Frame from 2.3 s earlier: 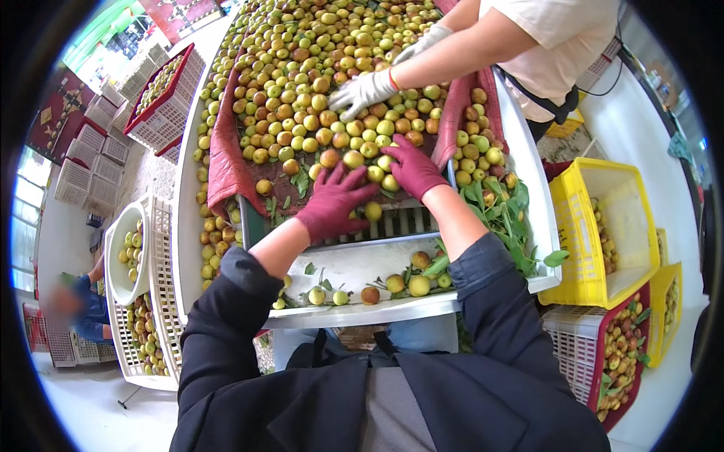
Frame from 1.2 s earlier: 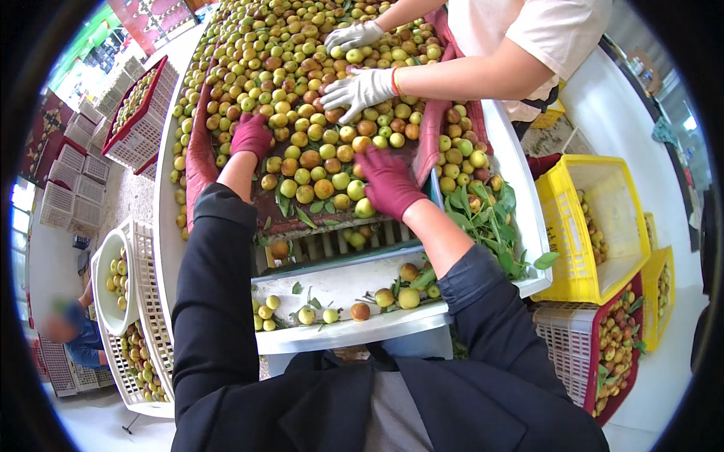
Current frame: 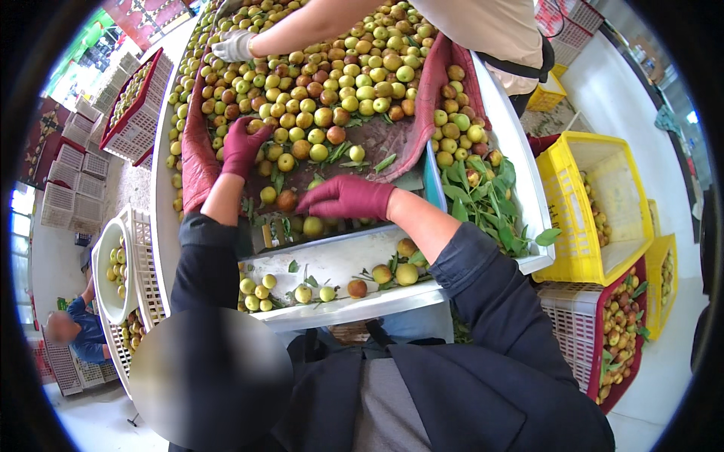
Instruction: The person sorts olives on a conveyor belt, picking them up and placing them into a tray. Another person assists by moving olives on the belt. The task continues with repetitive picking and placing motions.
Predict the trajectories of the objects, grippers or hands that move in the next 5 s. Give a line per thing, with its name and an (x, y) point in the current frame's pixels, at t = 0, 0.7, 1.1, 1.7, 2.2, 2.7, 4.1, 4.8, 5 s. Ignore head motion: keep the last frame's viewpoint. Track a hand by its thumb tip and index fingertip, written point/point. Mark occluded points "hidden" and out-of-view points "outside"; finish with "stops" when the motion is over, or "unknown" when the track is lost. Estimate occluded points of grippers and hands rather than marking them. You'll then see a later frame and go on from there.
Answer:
orange-brown round fruit: hidden (394, 138) (387, 142) (395, 131) hidden hidden hidden (375, 141) (394, 139)
left hand: (269, 129)/(252, 115) (355, 201)/(365, 165) (318, 130)/(309, 103) (353, 157)/(357, 138) (320, 206)/(332, 176) (327, 152)/(313, 123) (376, 133)/(384, 119) (305, 188)/(312, 157) (304, 193)/(306, 160)
right hand: (315, 219)/(296, 205) (392, 117)/(394, 121) (385, 119)/(385, 123) (390, 107)/(391, 111) (349, 177)/(342, 157) (377, 159)/(377, 117) (338, 193)/(327, 165) (356, 128)/(352, 129) (369, 125)/(368, 123)

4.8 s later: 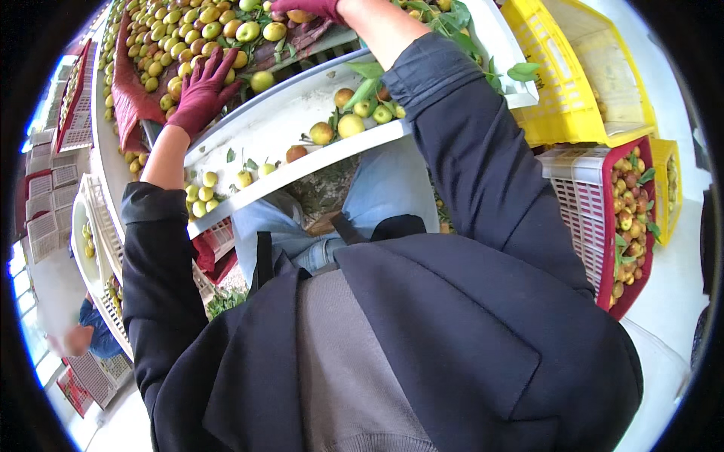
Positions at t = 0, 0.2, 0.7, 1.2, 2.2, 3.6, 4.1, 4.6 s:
orange-brown round fruit: (300, 15) (320, 7) hidden hidden hidden hidden hidden hidden
left hand: (236, 83)/(235, 51) (235, 88)/(231, 57) (226, 84)/(229, 62) (229, 90)/(228, 64) (233, 85)/(231, 63) (276, 89)/(277, 88) (291, 101)/(299, 91) (298, 104)/(309, 90)
right hand: (273, 8)/(273, 12) (286, 0)/(287, 1) (272, 5)/(278, 0) outside outside outside (238, 74)/(221, 55) (174, 95)/(157, 83)

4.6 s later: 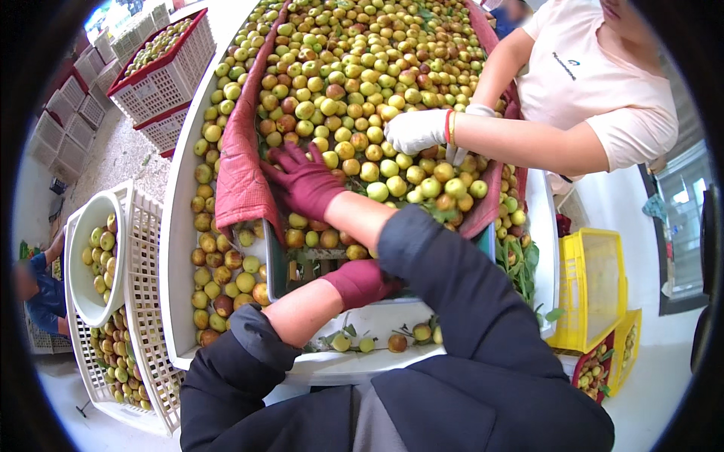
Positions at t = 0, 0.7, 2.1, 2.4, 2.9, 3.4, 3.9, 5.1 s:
left hand: (399, 286)/(404, 272) (391, 284)/(390, 279) (395, 290)/(398, 280) (391, 288)/(385, 277) (387, 291)/(381, 281) (394, 289)/(388, 277) (394, 287)/(395, 276) (383, 292)/(385, 284)
right hand: (278, 191)/(268, 162) (414, 209)/(424, 173) (278, 181)/(276, 146) (352, 211)/(344, 173) (357, 106)/(365, 89) (327, 193)/(319, 162) (288, 166)/(276, 145) (321, 174)/(325, 160)

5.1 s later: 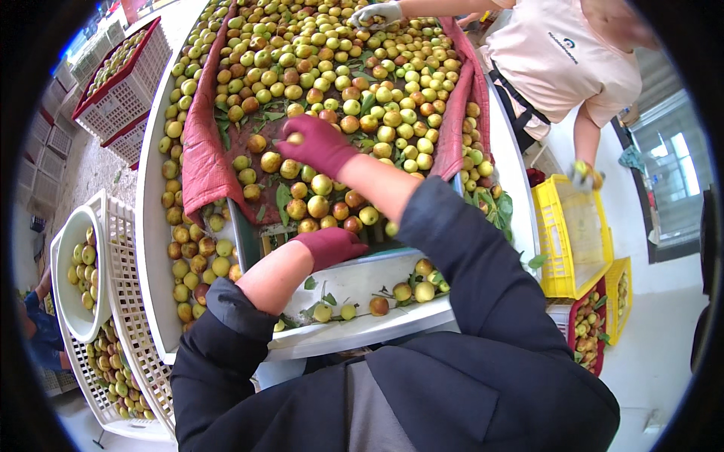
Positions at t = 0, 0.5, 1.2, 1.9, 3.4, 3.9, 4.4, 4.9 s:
left hand: (357, 260)/(359, 252) (359, 254)/(358, 252) (361, 251)/(361, 237) (363, 253)/(357, 245) (365, 251)/(363, 224) (365, 252)/(361, 234) (361, 253)/(354, 244) (363, 253)/(361, 236)
right hand: (278, 152)/(281, 138) (320, 213)/(302, 203) (328, 207)/(295, 179) (353, 161)/(348, 151) (406, 134)/(401, 128) (393, 170)/(386, 142) (315, 106)/(320, 105) (336, 134)/(344, 131)

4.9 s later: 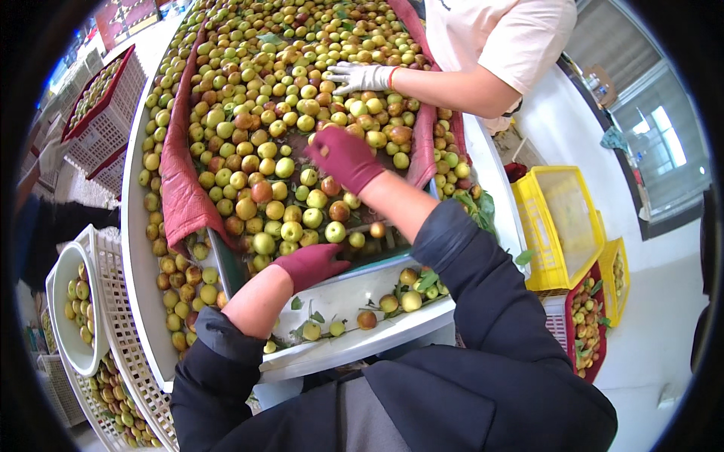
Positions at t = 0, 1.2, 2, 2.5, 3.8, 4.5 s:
left hand: (350, 268)/(346, 251) (352, 266)/(345, 256) (351, 261)/(347, 251) (357, 253)/(359, 235) (358, 264)/(355, 234) (347, 265)/(360, 255)
right hand: (313, 152)/(321, 148) (405, 112)/(407, 103) (553, 188)/(560, 170) (290, 214)/(272, 203) (373, 215)/(358, 174) (306, 231)/(290, 215)

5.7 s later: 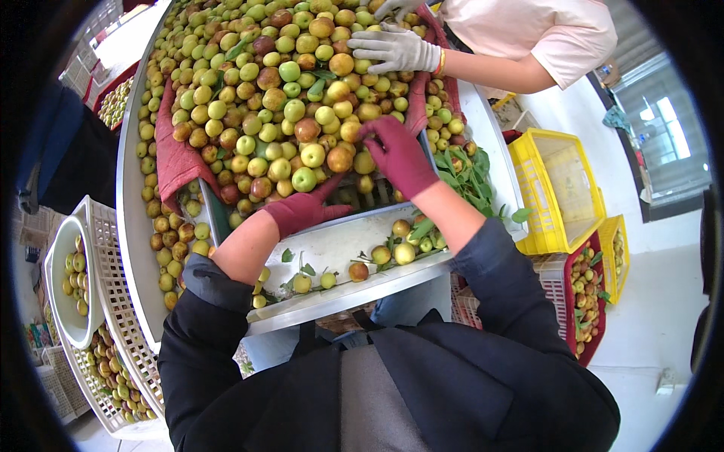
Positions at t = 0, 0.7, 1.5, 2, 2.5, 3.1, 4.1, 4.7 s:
yellow-brown round fruit: hidden hidden hidden (374, 89) (601, 264) hidden hidden hidden
dark red round fruit: (264, 46) (264, 46) (264, 46) (264, 46) (264, 46) (264, 46) (264, 46) (273, 62)
left hand: (350, 212)/(341, 173) (333, 207)/(335, 171) (326, 216)/(342, 205) (347, 215)/(344, 180) (341, 213)/(344, 175) (341, 215)/(345, 187) (351, 213)/(347, 181) (351, 214)/(349, 182)
right hand: (362, 151)/(359, 130) (465, 154)/(464, 144) (472, 162)/(468, 143) (367, 96)/(376, 84) (594, 259)/(603, 254) (328, 181)/(314, 162) (337, 150)/(325, 146) (266, 103)/(267, 88)

